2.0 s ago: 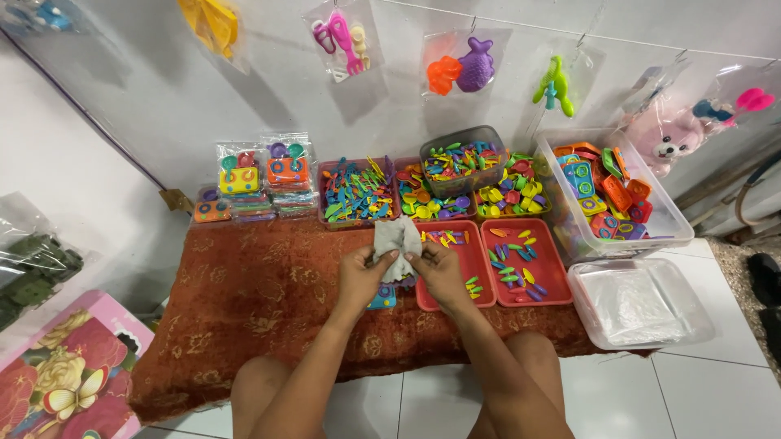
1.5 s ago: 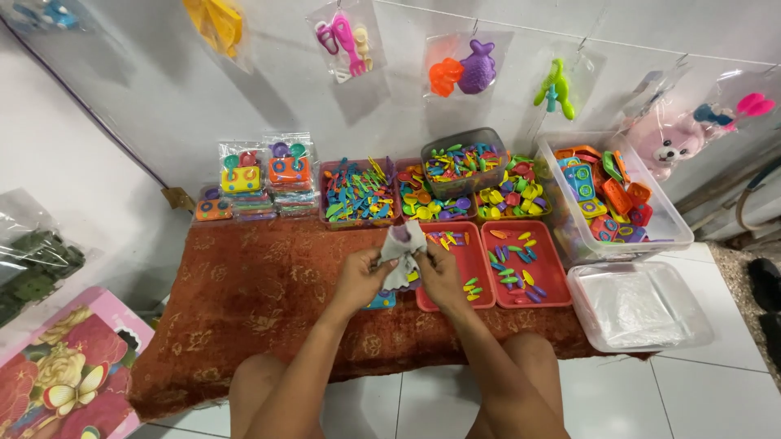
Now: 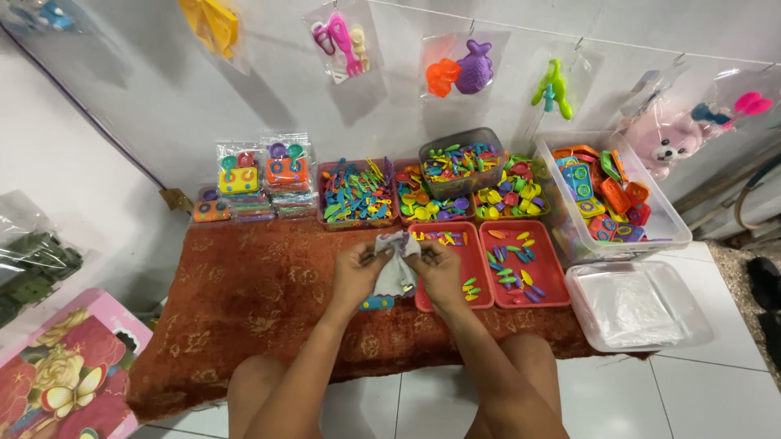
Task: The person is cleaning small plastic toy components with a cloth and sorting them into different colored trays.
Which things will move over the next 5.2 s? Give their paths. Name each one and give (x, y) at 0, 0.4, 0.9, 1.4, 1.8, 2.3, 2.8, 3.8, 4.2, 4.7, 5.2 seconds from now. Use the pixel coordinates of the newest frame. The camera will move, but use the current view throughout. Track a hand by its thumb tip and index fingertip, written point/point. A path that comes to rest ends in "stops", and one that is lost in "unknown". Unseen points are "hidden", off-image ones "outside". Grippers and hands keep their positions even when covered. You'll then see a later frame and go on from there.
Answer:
purple and grey cloth: (395, 262) (395, 259) (396, 264) (394, 256) (396, 258) (384, 255) (395, 257) (394, 255) (363, 243) (328, 235) (326, 236)
bunch of yellow toy utensils: (406, 289) (407, 284) hidden hidden hidden (403, 256) (415, 258) (415, 250) (409, 249) (384, 276) (384, 276)
left hand: (391, 257)/(387, 248) (390, 256)/(386, 247) (391, 259)/(388, 248) (388, 251)/(389, 255) (391, 254)/(388, 251) (377, 251)/(380, 246) (395, 262)/(387, 244) (391, 259)/(383, 244) (348, 240)/(354, 235) (307, 232)/(312, 226) (283, 225)/(295, 223)
right hand: (404, 259)/(408, 247) (409, 251)/(407, 248) (402, 256)/(405, 250) (408, 252)/(408, 251) (407, 255)/(408, 249) (437, 241)/(440, 227) (419, 247)/(420, 241) (407, 255)/(414, 242) (418, 250)/(425, 239) (409, 257)/(414, 250) (421, 272)/(414, 277)

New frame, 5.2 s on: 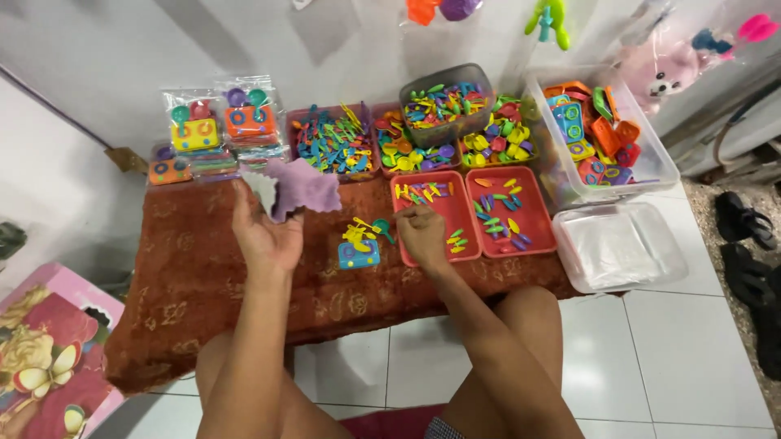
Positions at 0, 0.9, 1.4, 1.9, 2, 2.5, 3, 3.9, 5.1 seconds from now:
purple and grey cloth: (293, 189) (261, 201) (267, 227) (281, 220) (283, 220) (294, 219) (310, 217) (364, 226) (365, 217)
bunch of purple toy pieces: hidden (516, 236) hidden hidden hidden hidden hidden (369, 232) hidden
left hand: (241, 179)/(256, 176) (226, 201)/(231, 193) (236, 214)/(239, 212) (250, 211)/(252, 212) (253, 210)/(256, 213) (265, 209)/(270, 211) (282, 207)/(286, 208) (350, 212)/(366, 212) (358, 200)/(375, 208)
right hand: (401, 222)/(394, 227) (578, 188)/(578, 182) (519, 206)/(515, 200) (485, 220)/(483, 218) (490, 213)/(489, 212) (502, 221)/(500, 214) (497, 228)/(501, 223) (384, 233)/(368, 230) (384, 222)/(374, 223)

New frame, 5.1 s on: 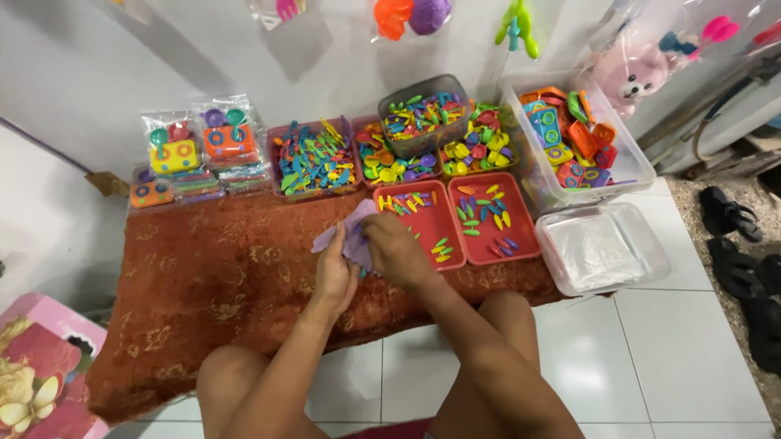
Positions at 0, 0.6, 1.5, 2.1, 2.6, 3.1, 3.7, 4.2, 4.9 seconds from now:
right hand: (370, 238)/(360, 239) (375, 238)/(370, 239) (366, 244)/(356, 242) (369, 240)/(360, 237) (374, 228)/(365, 225) (369, 227)/(376, 223) (368, 232)/(362, 226) (362, 247)/(357, 233) (369, 237)/(364, 231)

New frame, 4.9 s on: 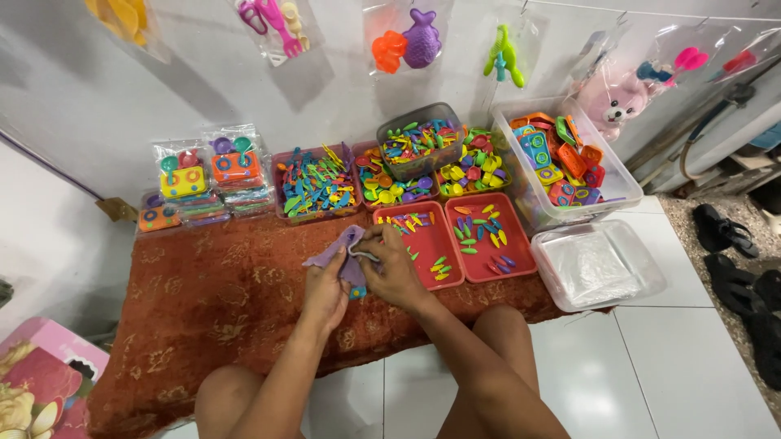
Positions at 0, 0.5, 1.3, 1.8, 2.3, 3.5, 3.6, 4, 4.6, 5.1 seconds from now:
purple and grey cloth: (343, 252) (344, 247) (349, 249) (345, 254) (335, 268) (337, 255) (339, 260) (351, 261) (336, 260) (328, 256)
bunch of purple toy pieces: hidden (353, 237) (354, 246) hidden hidden hidden hidden (347, 260) (345, 266) hidden
left hand: (345, 246)/(346, 254) (347, 248)/(350, 247) (343, 250)/(339, 266) (332, 252)/(331, 275) (326, 257)/(327, 280) (333, 256)/(332, 279) (335, 253)/(334, 276) (337, 254)/(342, 251) (340, 253)/(346, 261) (329, 241)/(335, 246)
right hand: (360, 257)/(355, 252) (361, 252)/(356, 250) (363, 251)/(357, 245) (358, 261)/(348, 258) (342, 270)/(334, 271) (347, 263)/(340, 263) (344, 265)/(339, 263) (360, 250)/(369, 236) (355, 264)/(350, 261) (347, 273)/(344, 257)

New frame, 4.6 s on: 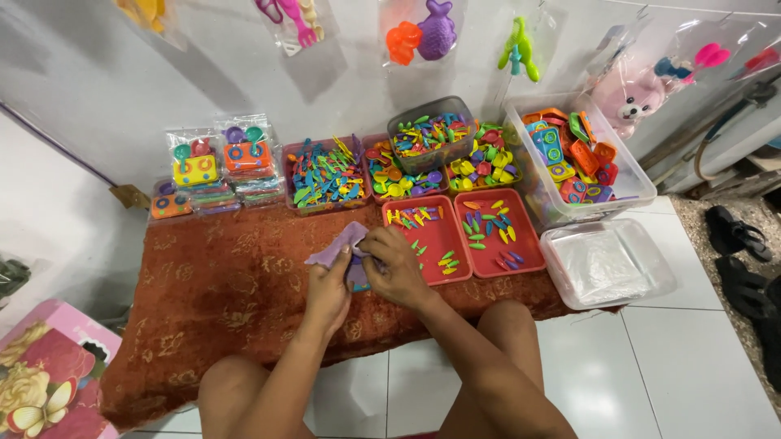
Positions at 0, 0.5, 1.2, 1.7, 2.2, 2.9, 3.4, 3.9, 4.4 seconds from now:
purple and grey cloth: (345, 250) (337, 246) (346, 241) (348, 240) (330, 249) (323, 243) (310, 238) (290, 236) (293, 226)
bunch of purple toy pieces: (355, 256) hidden hidden hidden (357, 239) (368, 267) stops
left hand: (350, 243)/(355, 251) (339, 231)/(345, 236) (349, 237)/(348, 248) (342, 236)/(339, 236) (315, 236)/(318, 253) (303, 228)/(306, 239) (280, 228)/(288, 230) (260, 223)/(269, 223) (255, 218)/(267, 213)
right hand: (365, 254)/(359, 251) (356, 263)/(354, 247) (365, 254)/(358, 250) (383, 237)/(384, 217) (362, 241)/(361, 229) (389, 230)/(391, 214) (478, 181)/(478, 178) (481, 186)/(474, 186) (480, 191)/(480, 185)

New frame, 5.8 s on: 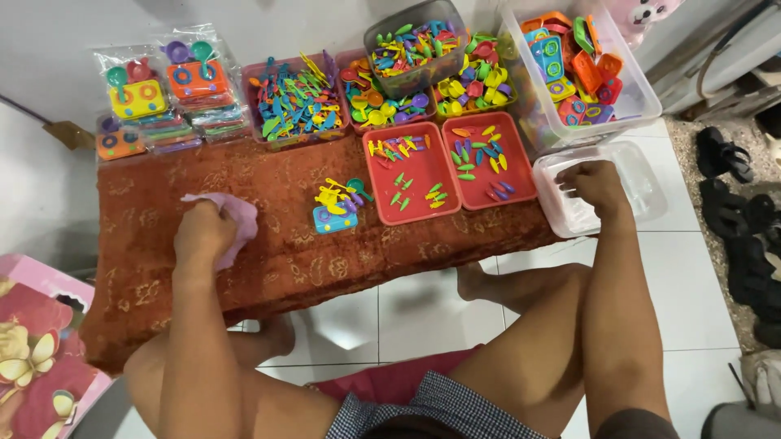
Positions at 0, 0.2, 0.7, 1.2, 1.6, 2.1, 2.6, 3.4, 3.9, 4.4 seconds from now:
purple and grey cloth: (233, 223) (226, 240) (226, 236) (218, 223) (252, 200) (321, 182) (367, 187) (345, 174) stops
bunch of green toy pieces: (402, 190) (402, 190) (402, 190) (402, 190) (402, 190) (402, 188) (379, 187) (355, 170) stops
left hand: (228, 214)/(223, 224) (215, 228)/(209, 230) (213, 232)/(212, 227) (207, 216)/(208, 220) (237, 188)/(240, 192) (301, 169)/(293, 170) (355, 169)/(357, 178) (336, 165)/(330, 189) (340, 167)/(330, 193) (338, 167)/(329, 196)
right hand: (565, 175)/(566, 178) (576, 168)/(577, 168) (574, 165)/(577, 159) (550, 160)/(555, 152) (416, 197)/(403, 188) (404, 172)/(396, 162) (383, 179)/(375, 172) (360, 180)/(353, 177) (365, 178)/(355, 180) (363, 175)/(354, 175)

